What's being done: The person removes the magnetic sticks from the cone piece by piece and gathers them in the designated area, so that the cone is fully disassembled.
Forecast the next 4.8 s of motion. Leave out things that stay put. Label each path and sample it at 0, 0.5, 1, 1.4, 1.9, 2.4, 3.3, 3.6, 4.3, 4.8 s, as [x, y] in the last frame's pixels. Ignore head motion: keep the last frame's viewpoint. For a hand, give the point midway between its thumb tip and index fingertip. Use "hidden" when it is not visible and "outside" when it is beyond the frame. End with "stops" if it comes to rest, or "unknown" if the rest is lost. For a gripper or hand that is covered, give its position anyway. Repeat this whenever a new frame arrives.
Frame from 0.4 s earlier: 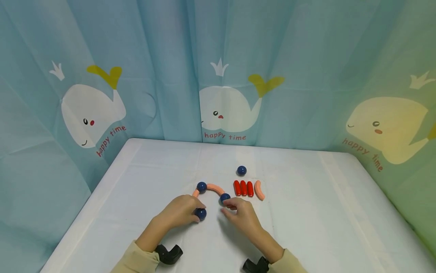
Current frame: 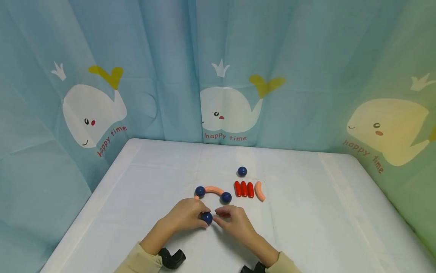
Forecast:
dark blue magnetic ball: [206, 218] [209, 217] [209, 220] [211, 221] [222, 212] [239, 190] [254, 172] stops
curved peach magnetic stick: [197, 199] [199, 207] [200, 216] [200, 218] [201, 219] stops
right hand: [222, 217] [219, 219] [214, 220] [216, 221] [228, 213] [246, 191] [262, 172] stops

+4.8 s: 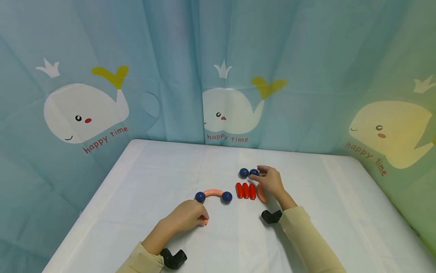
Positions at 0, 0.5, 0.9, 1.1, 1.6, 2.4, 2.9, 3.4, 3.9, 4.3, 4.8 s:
curved peach magnetic stick: [203, 221] [206, 223] [203, 218] [202, 218] [202, 219] [202, 217] [205, 220] [223, 216] [246, 202] [264, 192] [268, 193]
dark blue magnetic ball: [227, 197] [227, 197] [225, 195] [224, 195] [222, 193] [221, 191] stops
left hand: [216, 223] [217, 225] [215, 202] [211, 198] [210, 203] stops
right hand: [263, 172] [257, 175] [239, 191] [228, 201] [218, 209] [210, 220] [213, 220] [227, 215] [254, 203] [272, 191] [277, 193]

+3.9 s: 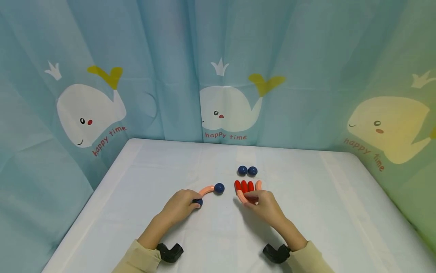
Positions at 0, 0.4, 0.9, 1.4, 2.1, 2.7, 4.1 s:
curved peach magnetic stick: [244, 200] [261, 189] [266, 190] stops
dark blue magnetic ball: [198, 202] [197, 203] [197, 203] [197, 203] [199, 205] [206, 210] [214, 212]
curved peach magnetic stick: [206, 190] [206, 190] [206, 190] [206, 190] [204, 191] [205, 195] [202, 199]
dark blue magnetic ball: [219, 188] [219, 189] [219, 188] [219, 188] [216, 187] [215, 188] [202, 188]
left hand: [210, 205] [210, 203] [210, 203] [210, 204] [210, 208] [217, 213] [218, 211]
right hand: [253, 200] [271, 188] [275, 190] [275, 189] [257, 191] [242, 201] [222, 213]

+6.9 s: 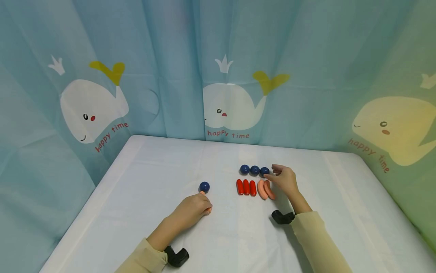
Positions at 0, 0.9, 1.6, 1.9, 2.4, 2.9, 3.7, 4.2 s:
curved peach magnetic stick: [204, 197] hidden [212, 203] [213, 202] [234, 202] [270, 189] [275, 189] [274, 190]
dark blue magnetic ball: [204, 187] [207, 190] [209, 190] [209, 190] [214, 182] [224, 173] [230, 168] [231, 167]
left hand: [217, 212] [232, 209] [217, 189] [219, 189] [224, 181] [234, 172] [241, 167] [242, 167]
right hand: [277, 170] [262, 179] [221, 204] [223, 204] [244, 204] [280, 188] [284, 189] [284, 190]

